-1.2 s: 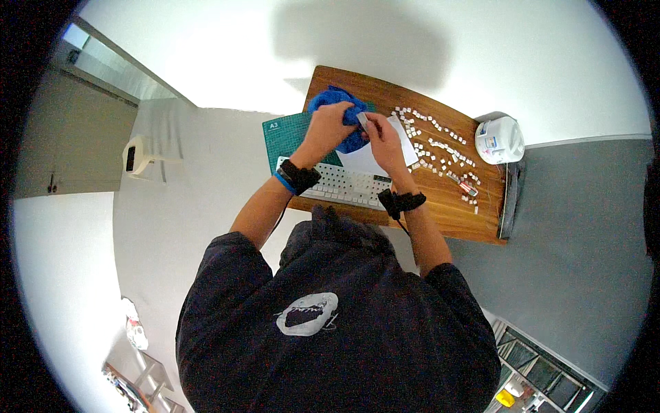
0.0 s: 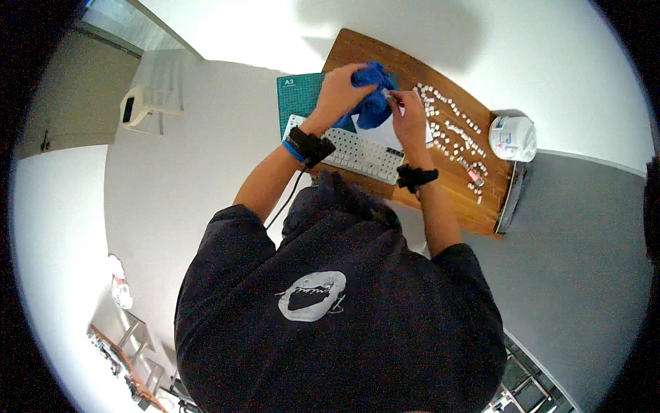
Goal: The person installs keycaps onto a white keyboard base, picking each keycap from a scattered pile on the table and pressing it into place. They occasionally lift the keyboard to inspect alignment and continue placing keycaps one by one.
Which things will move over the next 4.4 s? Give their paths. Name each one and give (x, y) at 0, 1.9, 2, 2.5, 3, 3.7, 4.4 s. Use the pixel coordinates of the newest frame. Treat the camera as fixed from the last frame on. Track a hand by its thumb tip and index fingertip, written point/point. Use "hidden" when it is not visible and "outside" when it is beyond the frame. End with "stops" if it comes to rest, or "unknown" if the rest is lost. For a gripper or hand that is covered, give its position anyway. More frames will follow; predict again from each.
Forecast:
white keyboard base: (349, 151) (363, 114) (359, 115) (347, 114) (349, 108) (359, 104) (364, 101)
blue cloth: (371, 93) (442, 91) stops
long white keycap: (387, 94) (379, 112) (381, 106) (383, 95) (389, 118) (396, 119) (402, 117)
left hand: (374, 86)/(365, 68) (326, 117)/(320, 103) (347, 139)/(341, 120) (371, 145)/(363, 130) (368, 133)/(361, 118) (374, 128)/(365, 112) (373, 124)/(363, 106)
right hand: (391, 102)/(393, 95) (378, 120)/(378, 114) (381, 111)/(380, 106) (382, 102)/(383, 99) (384, 123)/(388, 115) (391, 127)/(394, 117) (399, 124)/(402, 100)

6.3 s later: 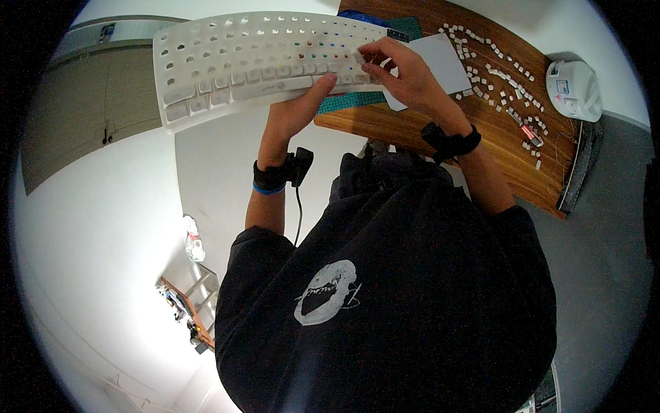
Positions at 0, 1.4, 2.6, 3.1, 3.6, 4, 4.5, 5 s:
white keyboard base: (289, 56) (296, 52) (305, 60) (302, 48) (311, 52) (329, 54) (360, 70) (381, 74)
long white keycap: (360, 59) (353, 68) (362, 66) (364, 70) (372, 71) hidden hidden hidden
left hand: (331, 77)/(326, 64) (343, 79)/(338, 66) (345, 89)/(351, 70) (351, 81)/(346, 67) (346, 78)/(342, 64) (352, 79)/(349, 64) (380, 91)/(373, 78) (386, 93)/(379, 79)
right hand: (365, 68)/(362, 54) (367, 73)/(360, 62) (374, 71)/(368, 63) (377, 80)/(374, 63) (374, 78)/(373, 64) (379, 75)/(390, 39) (407, 91)/(411, 74) (416, 90)/(420, 80)

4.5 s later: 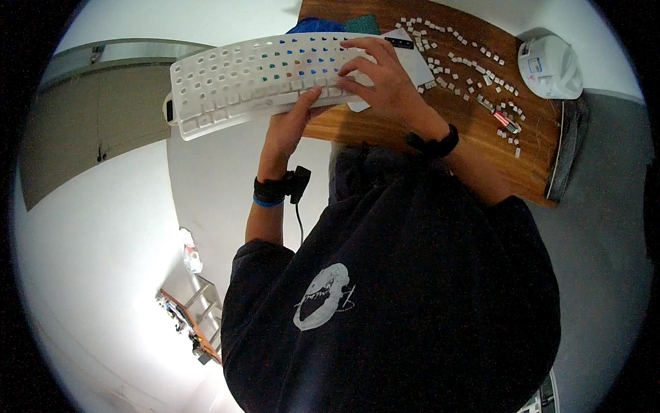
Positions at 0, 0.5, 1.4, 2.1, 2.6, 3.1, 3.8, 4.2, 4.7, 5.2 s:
white keyboard base: (293, 73) (310, 73) (314, 74) (320, 83) (313, 107) (318, 107) (312, 108) stops
blue cloth: (317, 27) (317, 27) (317, 27) (317, 27) (317, 27) (317, 27) (265, 25) (237, 34) (235, 48) (243, 47)
small white keycap: hidden hidden hidden (437, 90) (409, 82) (369, 74) (299, 37) (259, 46) (259, 53) (268, 56)
left hand: (316, 90)/(314, 79) (321, 90)/(319, 79) (314, 91)/(318, 83) (307, 99)/(311, 86) (306, 115)/(311, 113) (301, 127)/(300, 126) (283, 33)/(282, 25) (248, 40)/(257, 38) (250, 42)/(258, 39) (270, 47)/(268, 38)
right hand: (343, 85)/(345, 69) (356, 83)/(358, 73) (493, 137)/(498, 123) (437, 94)/(438, 86) (409, 89)/(410, 77) (367, 82)/(371, 70) (300, 43)/(298, 32) (261, 51)/(258, 44) (265, 55)/(255, 50) (279, 57)/(280, 49)

